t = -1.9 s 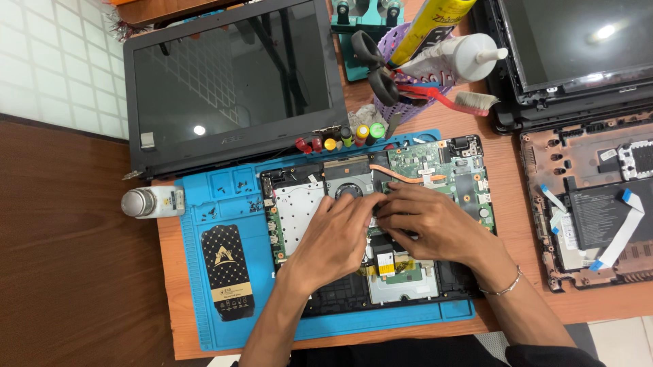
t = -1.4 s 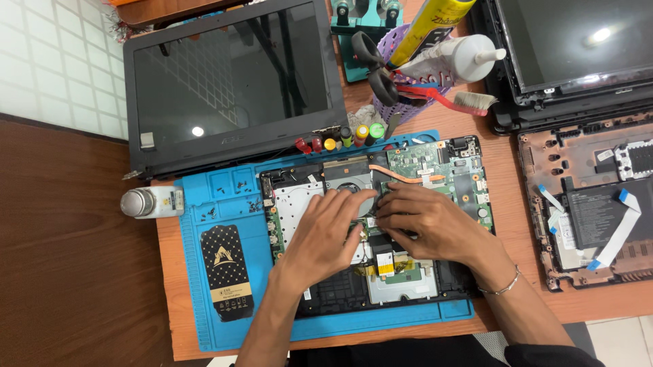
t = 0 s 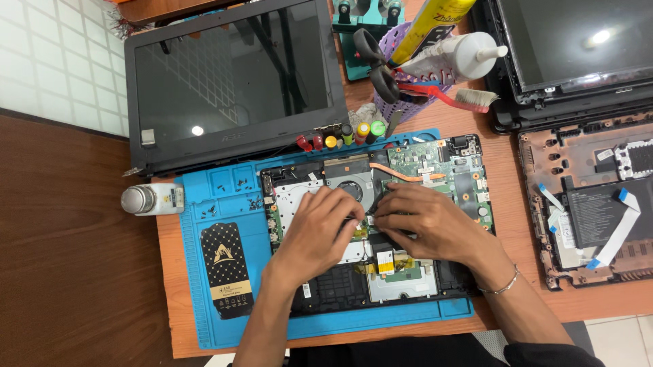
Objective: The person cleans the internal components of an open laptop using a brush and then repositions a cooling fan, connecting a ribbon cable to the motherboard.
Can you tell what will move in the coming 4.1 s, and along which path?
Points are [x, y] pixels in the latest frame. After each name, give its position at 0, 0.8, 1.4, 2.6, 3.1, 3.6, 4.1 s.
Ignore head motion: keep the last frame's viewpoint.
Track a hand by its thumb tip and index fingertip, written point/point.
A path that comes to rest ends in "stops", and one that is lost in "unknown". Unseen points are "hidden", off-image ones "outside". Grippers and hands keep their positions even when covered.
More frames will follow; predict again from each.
thin black and white cable: [364, 215] [357, 219] [360, 217] [347, 218] [351, 217] stops
left hand: [354, 224]/[356, 217] [348, 227]/[349, 219] [349, 226]/[349, 219] [318, 215]/[326, 212] [328, 228]/[344, 223] stops
right hand: [385, 232]/[377, 225] [372, 246]/[367, 238] [385, 240]/[374, 233] [386, 237]/[369, 226] [387, 236]/[367, 218] stops

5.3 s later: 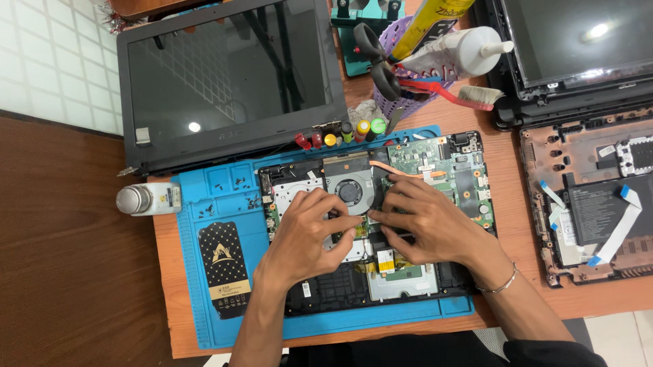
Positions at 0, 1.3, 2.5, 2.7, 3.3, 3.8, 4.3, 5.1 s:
left hand: [349, 232]/[357, 225] [349, 215]/[352, 206] [335, 220]/[338, 214] [337, 221]/[338, 215] [352, 222]/[354, 215] [355, 222]/[356, 216] [355, 221]/[356, 215] [350, 223]/[359, 215]
right hand: [389, 234]/[374, 217] [389, 234]/[374, 219] [368, 227]/[373, 219] [368, 226]/[373, 216] [369, 224]/[373, 216] [377, 220]/[376, 213] [380, 226]/[372, 216] [385, 225]/[373, 219]

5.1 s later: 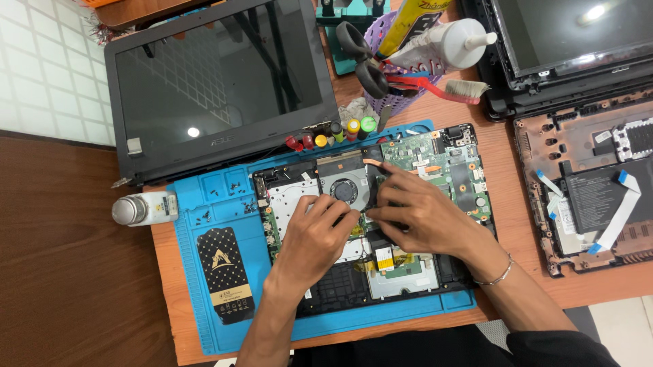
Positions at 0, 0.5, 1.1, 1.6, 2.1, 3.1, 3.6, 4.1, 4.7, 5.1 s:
right hand: [382, 223]/[369, 218] [382, 227]/[368, 221] [388, 228]/[374, 220] [388, 225]/[373, 217] [385, 228]/[371, 214] [383, 227]/[372, 215] [380, 239]/[372, 219] [389, 227]/[377, 215] stops

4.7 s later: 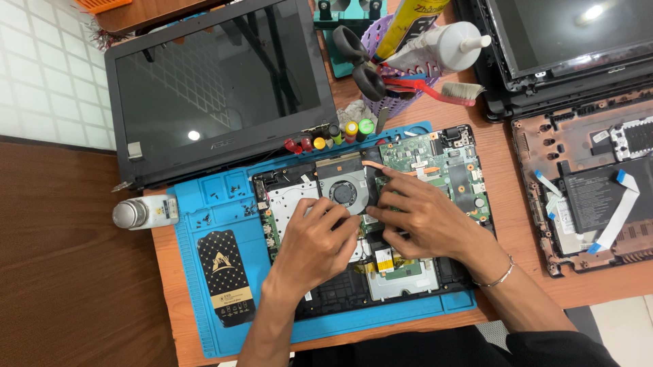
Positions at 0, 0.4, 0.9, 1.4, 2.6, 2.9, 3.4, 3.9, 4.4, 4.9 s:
left hand: [353, 232]/[356, 223] [354, 232]/[356, 223] [358, 231]/[357, 221] [350, 232]/[357, 222] [342, 229]/[356, 219] [345, 231]/[356, 220] [347, 233]/[352, 222] [338, 234]/[351, 218] stops

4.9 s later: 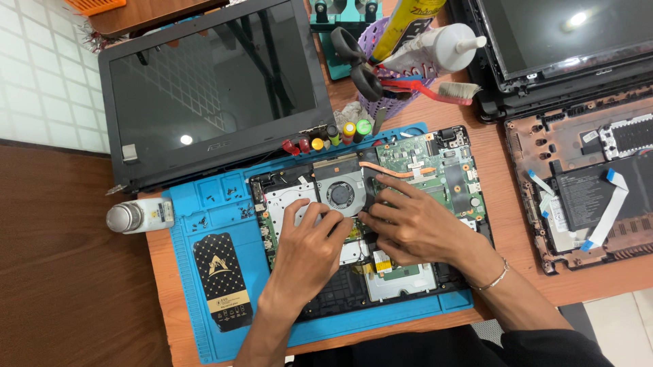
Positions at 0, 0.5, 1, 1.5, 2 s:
left hand: [337, 237]/[348, 222] [339, 234]/[346, 222] [345, 237]/[353, 222] [348, 235]/[351, 223] [352, 233]/[355, 221]

